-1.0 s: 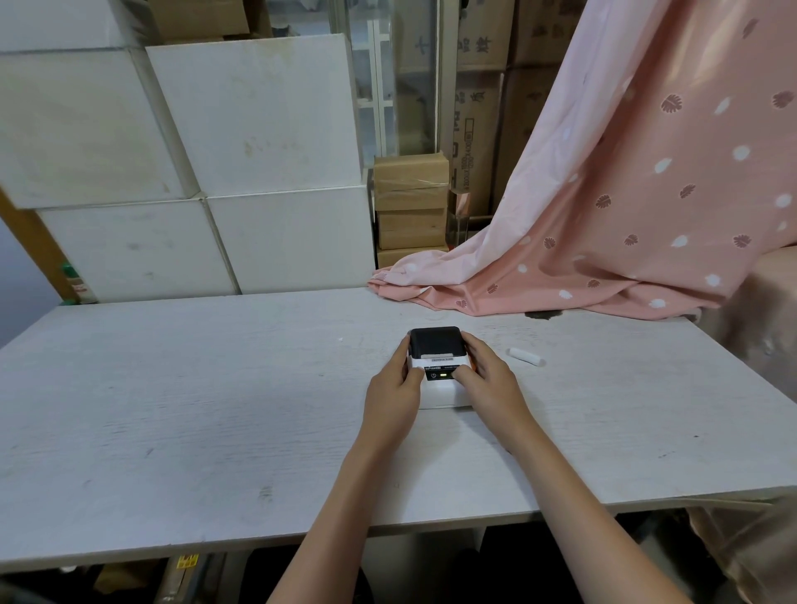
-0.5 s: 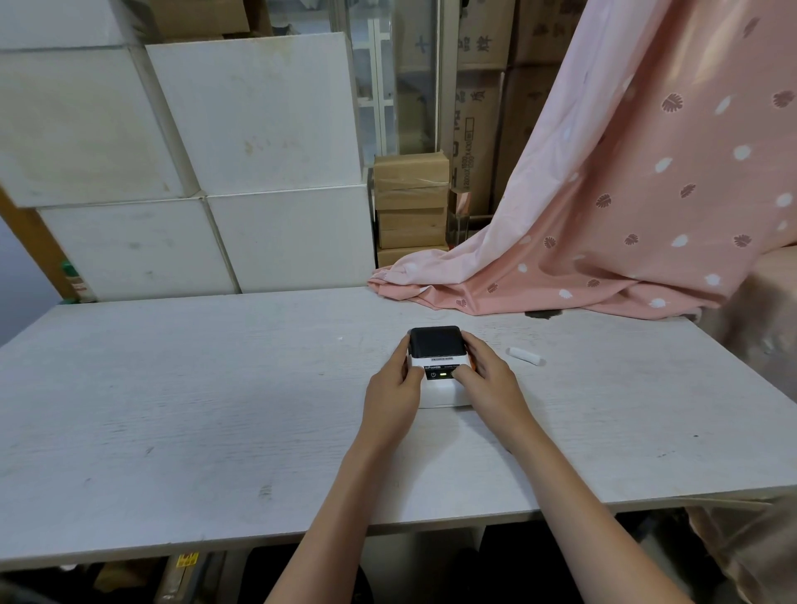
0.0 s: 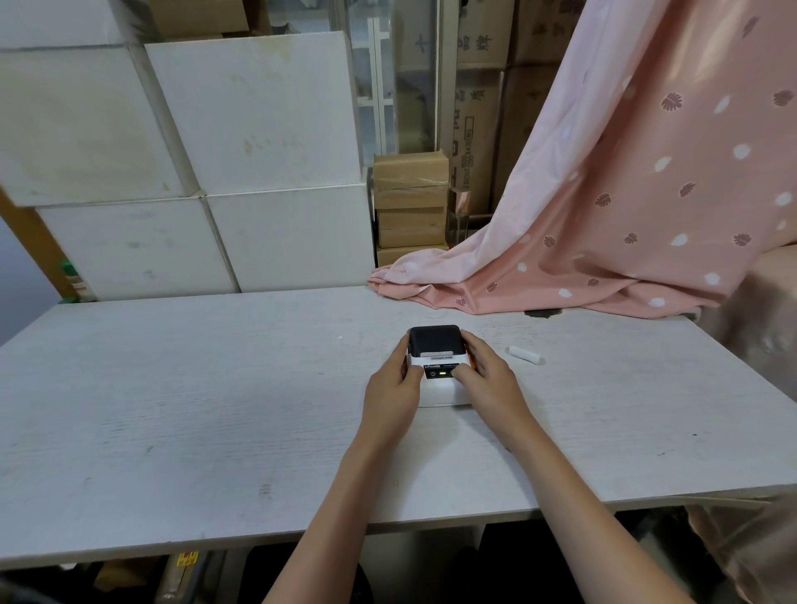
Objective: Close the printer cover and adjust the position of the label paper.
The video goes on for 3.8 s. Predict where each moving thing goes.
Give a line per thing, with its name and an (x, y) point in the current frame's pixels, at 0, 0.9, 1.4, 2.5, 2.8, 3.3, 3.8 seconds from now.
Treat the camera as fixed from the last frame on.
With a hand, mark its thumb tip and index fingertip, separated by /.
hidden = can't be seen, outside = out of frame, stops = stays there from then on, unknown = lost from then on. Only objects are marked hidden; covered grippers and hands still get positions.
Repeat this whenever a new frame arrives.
right hand: (458, 370)/(447, 331) (459, 371)/(447, 332) (454, 369)/(445, 332) (450, 366)/(441, 327) (451, 363)/(443, 327) (450, 365)/(446, 325) (471, 348)/(460, 336)

